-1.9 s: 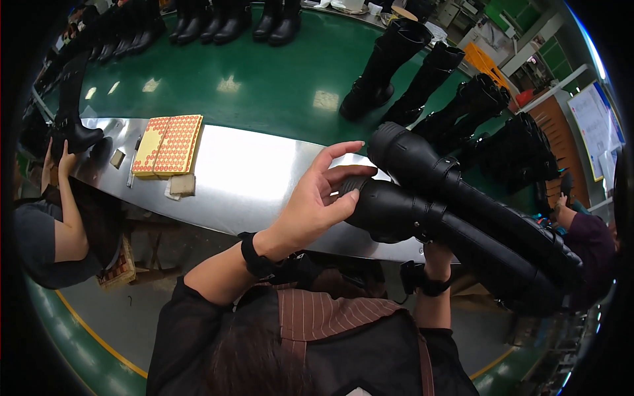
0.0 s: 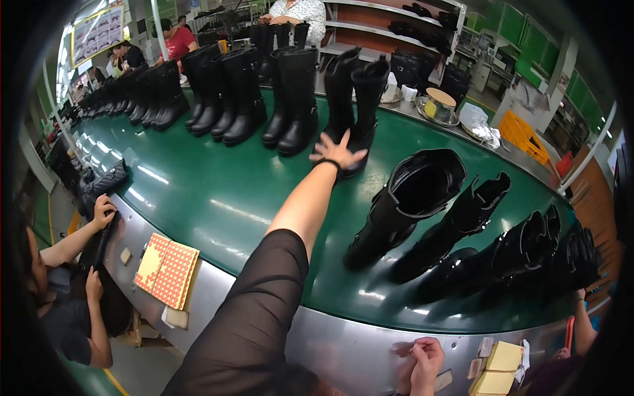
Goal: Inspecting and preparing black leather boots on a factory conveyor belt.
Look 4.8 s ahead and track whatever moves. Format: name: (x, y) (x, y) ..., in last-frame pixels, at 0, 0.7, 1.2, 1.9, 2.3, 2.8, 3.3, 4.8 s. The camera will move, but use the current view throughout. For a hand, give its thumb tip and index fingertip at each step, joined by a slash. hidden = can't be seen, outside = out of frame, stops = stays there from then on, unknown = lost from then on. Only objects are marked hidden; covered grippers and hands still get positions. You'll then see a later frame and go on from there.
pair of tall black leather boots: (354, 114) (352, 135) stops
tall black quilted boot: (401, 208) (401, 208) (430, 196) (404, 342) (294, 371) (302, 347) outside (338, 351)
tall black quilted boot: (456, 226) (456, 226) (459, 218) (431, 367) (437, 342) (483, 354) (485, 386) (485, 386)
left hand: (365, 158)/(347, 132) (351, 275)/(356, 253) (444, 237)/(425, 216) (391, 394)/(378, 358) (290, 378)/(279, 389) (307, 379)/(313, 360) outside (336, 383)/(331, 362)
right hand: (415, 347)/(419, 343) (405, 339)/(404, 337) (405, 349)/(408, 344) outside/(417, 367) (395, 385)/(416, 358) (457, 376)/(458, 369) outside (362, 383)/(370, 373)

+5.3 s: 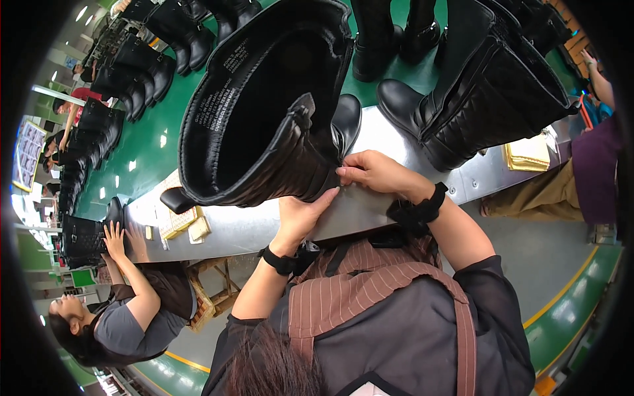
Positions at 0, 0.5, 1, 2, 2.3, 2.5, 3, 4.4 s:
tall black quilted boot: (277, 129) (288, 126) (260, 145) (229, 127) stops
tall black quilted boot: (480, 94) (480, 94) (480, 94) (482, 114) (480, 111) (487, 115) (474, 101) (465, 88)
left hand: (337, 193)/(330, 175) (336, 190)/(324, 171) (324, 187)/(316, 170) (410, 113)/(411, 88) (425, 126)/(418, 78) (444, 107)/(409, 14) (425, 122)/(469, 81) (435, 133)/(420, 73)
right hand: (340, 173)/(351, 179) (337, 153)/(341, 177) (338, 193)/(331, 172) (553, 190)/(552, 185) (545, 186)/(540, 169) (541, 195)/(537, 181) (554, 142)/(562, 117) (586, 159)/(582, 145)

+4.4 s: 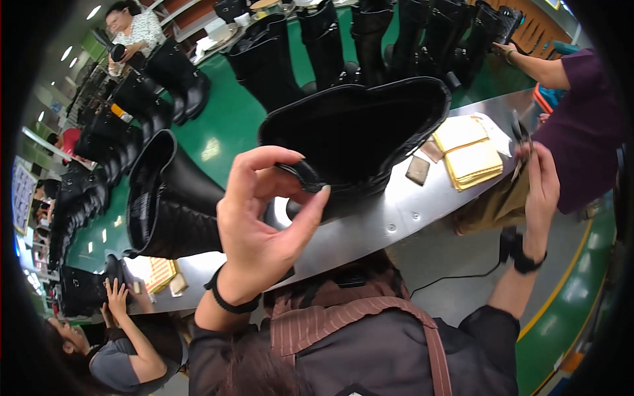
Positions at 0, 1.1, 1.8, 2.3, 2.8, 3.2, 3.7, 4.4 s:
tall black quilted boot: (352, 144) (356, 153) (348, 129) (347, 129) (342, 128) (338, 128) (373, 112) (289, 160)
small thread snips: (520, 134) (346, 199) (489, 128) (365, 191) (380, 198) hidden hidden hidden
left hand: (321, 193)/(292, 152) (323, 222)/(297, 180) (320, 186)/(296, 138) (326, 202)/(296, 156) (326, 203)/(292, 157) (305, 180)/(290, 136) (288, 160)/(268, 119) (321, 210)/(325, 207)
right hand: (533, 155)/(526, 142) (352, 218)/(358, 210) (488, 135)/(478, 140) (356, 208)/(363, 198) (373, 210)/(383, 202) (464, 145)/(472, 139) (371, 155)/(370, 139) (329, 212)/(350, 174)

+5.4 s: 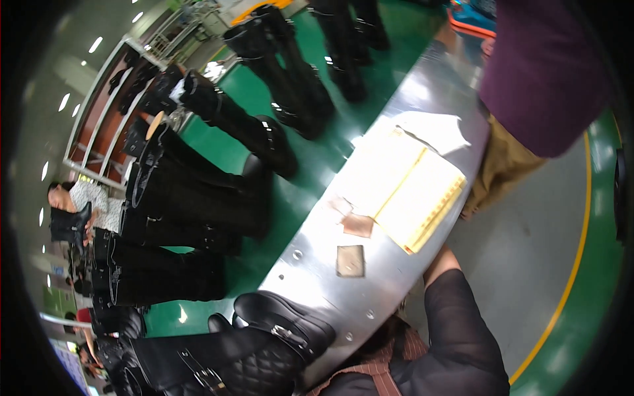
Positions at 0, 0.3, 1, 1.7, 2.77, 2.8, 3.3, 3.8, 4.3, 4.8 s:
small thread snips: hidden hidden hidden (463, 299) (499, 285) (499, 283) (451, 256) (335, 193) (326, 194) (341, 200)
thin silver pen: hidden hidden (438, 311) hidden outside outside (381, 313) (388, 308) stops
small pale gray rubber pad: (340, 206) (340, 206) (340, 206) (340, 206) (340, 206) (340, 206) (340, 206) (340, 206) (341, 196) (343, 185)
left hand: (279, 342)/(286, 352) (284, 341)/(291, 351) (354, 386)/(357, 384) (443, 336)/(422, 342) (401, 375)/(397, 368) (402, 378)/(402, 369) outside/(337, 385) (313, 382)/(316, 375) (314, 378)/(317, 369) (310, 374)/(314, 367)
right hand: (399, 207)/(404, 198) (400, 219)/(404, 211) (435, 318)/(438, 321) (459, 303)/(468, 299) (508, 282)/(510, 292) (508, 279)/(512, 292) (433, 243)/(459, 260) (352, 205)/(364, 197) (342, 208)/(344, 193) (358, 179)/(360, 174)

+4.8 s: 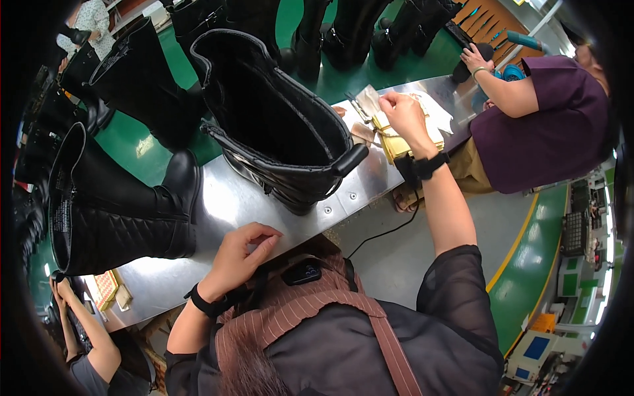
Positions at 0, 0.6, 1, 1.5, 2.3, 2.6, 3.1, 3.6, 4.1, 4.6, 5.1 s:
tall black quilted boot: (121, 213) (121, 213) (121, 213) (121, 213) (121, 213) (121, 213) (121, 213) (121, 213) (121, 213) (122, 196) (112, 250)
tall black quilted boot: (275, 129) (275, 129) (294, 129) (297, 125) (227, 165) (234, 176) (105, 276) (150, 251) (258, 201) (249, 181) (267, 211)
left hand: (274, 240)/(277, 235) (278, 234)/(279, 231) (265, 208)/(258, 189) (275, 193)/(274, 200) (237, 160)/(205, 214) (241, 175)/(222, 229) (296, 159)/(296, 212) (286, 167)/(287, 233) (202, 241)/(220, 271) (179, 229)/(170, 212) (178, 247)/(173, 220)
right hand: (383, 100)/(382, 101) (334, 110)/(337, 103) (357, 139)/(356, 124) (295, 214)/(291, 175) (299, 215)/(295, 168) (305, 219)/(298, 168) (287, 127)/(278, 94) (326, 223)/(322, 145) (298, 245)/(280, 197) (247, 224)/(246, 204) (285, 227)/(258, 205)

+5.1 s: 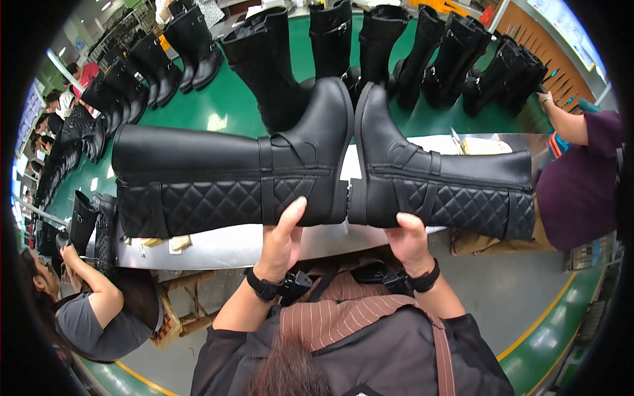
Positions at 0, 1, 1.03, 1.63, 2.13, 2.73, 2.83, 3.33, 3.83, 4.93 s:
tall black quilted boot: (238, 178) (350, 175) (351, 169) (319, 88) (326, 93) (328, 106) (328, 108) (329, 99) (333, 111) (309, 142)
tall black quilted boot: (436, 183) (433, 163) (423, 144) (409, 90) (401, 94) (396, 106) (396, 107) (395, 99) (404, 110) (353, 133)
left hand: (300, 204)/(301, 180) (312, 170)/(347, 167) (310, 171)/(344, 166) (284, 173)/(320, 158) (292, 177)/(324, 165) (292, 180)/(328, 169) (293, 180)/(326, 169) (295, 182)/(329, 170) (302, 192)/(337, 185) (293, 196)/(305, 181)
right hand: (399, 218)/(377, 195) (417, 176)/(388, 173) (417, 176)/(387, 173) (438, 187)/(413, 172) (432, 185)/(407, 173) (431, 182)/(404, 174) (433, 182)/(407, 170) (429, 186)/(405, 174) (421, 198)/(393, 190) (441, 57)/(436, 53)

